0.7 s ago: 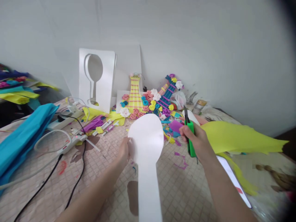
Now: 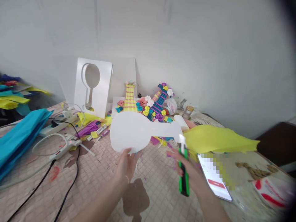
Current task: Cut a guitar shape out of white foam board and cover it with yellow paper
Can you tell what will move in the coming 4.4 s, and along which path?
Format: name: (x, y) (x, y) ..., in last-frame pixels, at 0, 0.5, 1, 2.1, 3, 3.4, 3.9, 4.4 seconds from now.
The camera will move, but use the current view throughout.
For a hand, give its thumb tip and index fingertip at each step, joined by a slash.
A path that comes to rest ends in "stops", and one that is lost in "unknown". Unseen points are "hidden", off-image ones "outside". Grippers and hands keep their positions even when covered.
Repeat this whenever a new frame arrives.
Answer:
white guitar-shaped foam board: (147, 129) (164, 138) (159, 156) (142, 174) (136, 177) (137, 177) (136, 175) (133, 178)
green and black utility knife: (184, 168) (180, 140) (177, 144) (166, 161) (167, 158) stops
left hand: (132, 149)/(129, 142) (128, 161)/(128, 152) (145, 139)/(147, 138) (135, 138)/(148, 142) (128, 137)/(145, 144) (126, 137)/(146, 142) (127, 136)/(142, 141) (127, 136)/(142, 140)
right hand: (175, 150)/(173, 150) (170, 139)/(173, 139) (168, 148)/(169, 146) (159, 153)/(156, 158) (163, 148)/(158, 152) (162, 149)/(159, 153) (161, 149)/(159, 152) (162, 147)/(162, 148)

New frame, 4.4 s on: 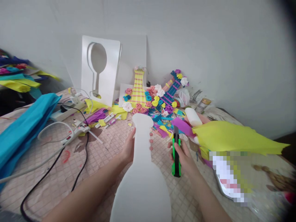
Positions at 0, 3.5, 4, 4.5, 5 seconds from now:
white guitar-shaped foam board: (142, 171) (134, 178) (132, 182) (150, 175) (165, 170)
green and black utility knife: (176, 154) (181, 144) (193, 145) (187, 163) (187, 160)
left hand: (136, 128)/(152, 133) (161, 152)/(155, 137) (161, 154)/(160, 137) unknown
right hand: (174, 143)/(174, 143) (178, 145)/(174, 140) (193, 146)/(190, 138) (173, 154)/(171, 148) (171, 156)/(173, 152)

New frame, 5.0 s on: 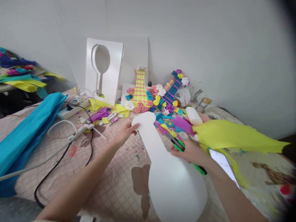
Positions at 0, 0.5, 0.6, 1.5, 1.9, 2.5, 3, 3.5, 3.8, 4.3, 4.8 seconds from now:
white guitar-shaped foam board: (166, 163) (161, 160) (160, 159) (158, 160) (153, 165) stops
green and black utility knife: (186, 155) (183, 146) (181, 148) (169, 130) (166, 130) (160, 135) (158, 137) (155, 139) (154, 140) (153, 140) (153, 143)
left hand: (139, 123)/(140, 124) (137, 127)/(138, 127) (137, 128)/(137, 127) stops
right hand: (171, 151)/(173, 148) (179, 132)/(175, 129) (181, 133)/(173, 129) (155, 125)/(155, 126) (154, 123)/(155, 124) (146, 130)/(147, 129) (145, 131)/(144, 131) (143, 132)/(142, 133) (142, 132)/(142, 136) (142, 134)/(141, 136) (142, 136)/(141, 138)

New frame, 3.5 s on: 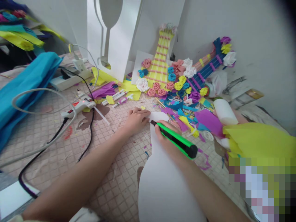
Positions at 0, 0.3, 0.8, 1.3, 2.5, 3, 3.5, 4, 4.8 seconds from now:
green and black utility knife: (175, 138) (173, 139) (172, 139) (172, 143) (177, 159) (180, 170) (183, 186) (188, 199) outside
left hand: (148, 119)/(151, 117) (149, 119)/(151, 117) (149, 119)/(150, 117) (148, 119)/(150, 116) (149, 119)/(150, 117) (148, 119)/(150, 116) (148, 119)/(150, 116) (148, 119)/(150, 116) (148, 116)/(150, 110)
right hand: (158, 125)/(156, 125) (157, 125)/(156, 129) (157, 127)/(155, 130) (157, 130)/(154, 132) (158, 141)/(156, 145) (158, 148)/(157, 152) (160, 158)/(158, 162) (160, 166)/(158, 166) (169, 172)/(168, 164)

